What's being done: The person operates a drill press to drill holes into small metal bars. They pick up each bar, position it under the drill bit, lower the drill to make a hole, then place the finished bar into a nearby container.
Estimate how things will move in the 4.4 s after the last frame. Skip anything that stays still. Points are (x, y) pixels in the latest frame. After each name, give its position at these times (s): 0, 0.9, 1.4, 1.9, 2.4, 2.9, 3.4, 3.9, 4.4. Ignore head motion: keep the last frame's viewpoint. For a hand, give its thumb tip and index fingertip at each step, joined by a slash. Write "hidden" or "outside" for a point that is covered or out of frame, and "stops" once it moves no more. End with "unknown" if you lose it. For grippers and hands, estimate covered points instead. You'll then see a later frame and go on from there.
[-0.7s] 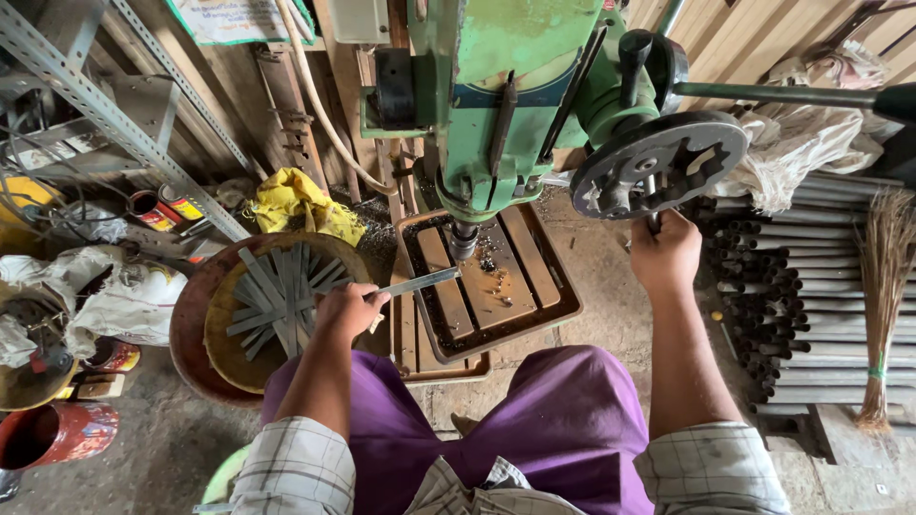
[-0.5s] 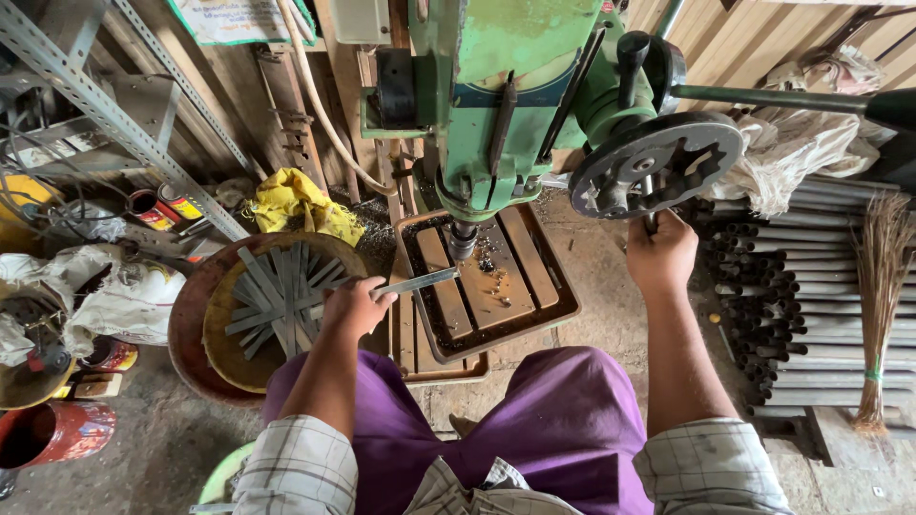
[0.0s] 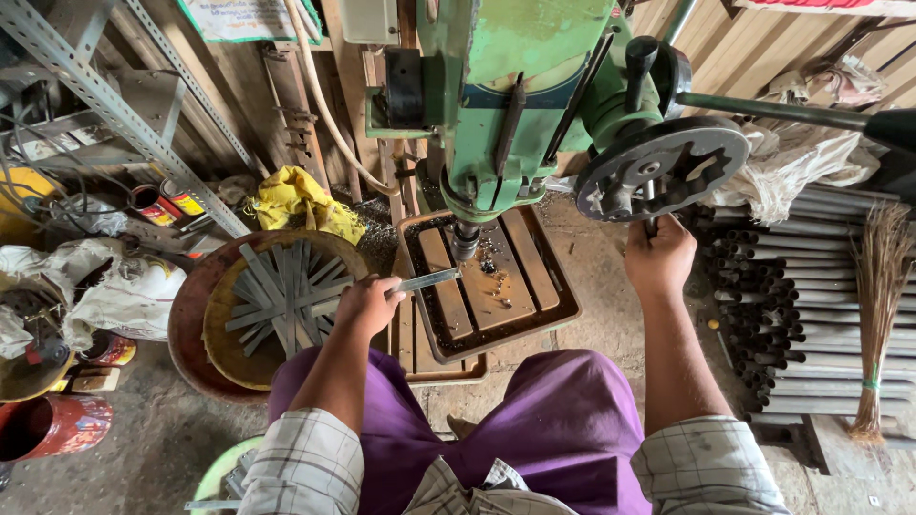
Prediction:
flat grey metal bar: (408, 285) (400, 284) (399, 287) (364, 265) (359, 232) (423, 301) (391, 276) (408, 285) (407, 285)
spoked drill press feed handle: (677, 94) (677, 101) (679, 78) (676, 74) (679, 77) (678, 80) stops
left hand: (401, 294)/(399, 285) (400, 289)/(398, 282) (398, 298)/(394, 296) (352, 281)/(359, 283) (361, 252)/(367, 254) (429, 307)/(410, 309) (399, 277)/(384, 278) (416, 287)/(403, 291) (419, 288)/(404, 294)
right hand: (637, 214)/(646, 235) (632, 217)/(635, 227) (659, 236)/(666, 248) (656, 233)/(665, 242) (653, 235)/(660, 240) (647, 237)/(658, 239) (646, 236)/(658, 245) (644, 238)/(653, 246) (642, 236)/(650, 243)

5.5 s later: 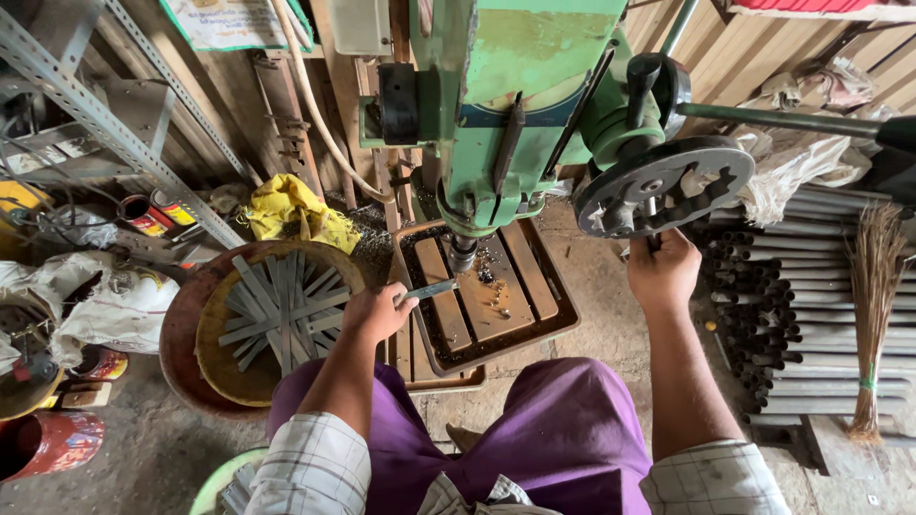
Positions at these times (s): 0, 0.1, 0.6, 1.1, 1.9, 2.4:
flat grey metal bar: (406, 296) (405, 295) (404, 295) (404, 296) (402, 297) (345, 272)
spoked drill press feed handle: (676, 104) (676, 103) (677, 102) (679, 104) (680, 91) (671, 77)
left hand: (416, 300)/(400, 304) (416, 300)/(398, 305) (412, 301)/(401, 304) (411, 301)/(403, 299) (410, 300)/(402, 301) (354, 274)/(344, 286)
right hand: (635, 222)/(644, 244) (636, 222)/(644, 244) (636, 219)/(640, 237) (635, 218)/(639, 236) (662, 246)/(664, 249) (736, 224)/(764, 210)

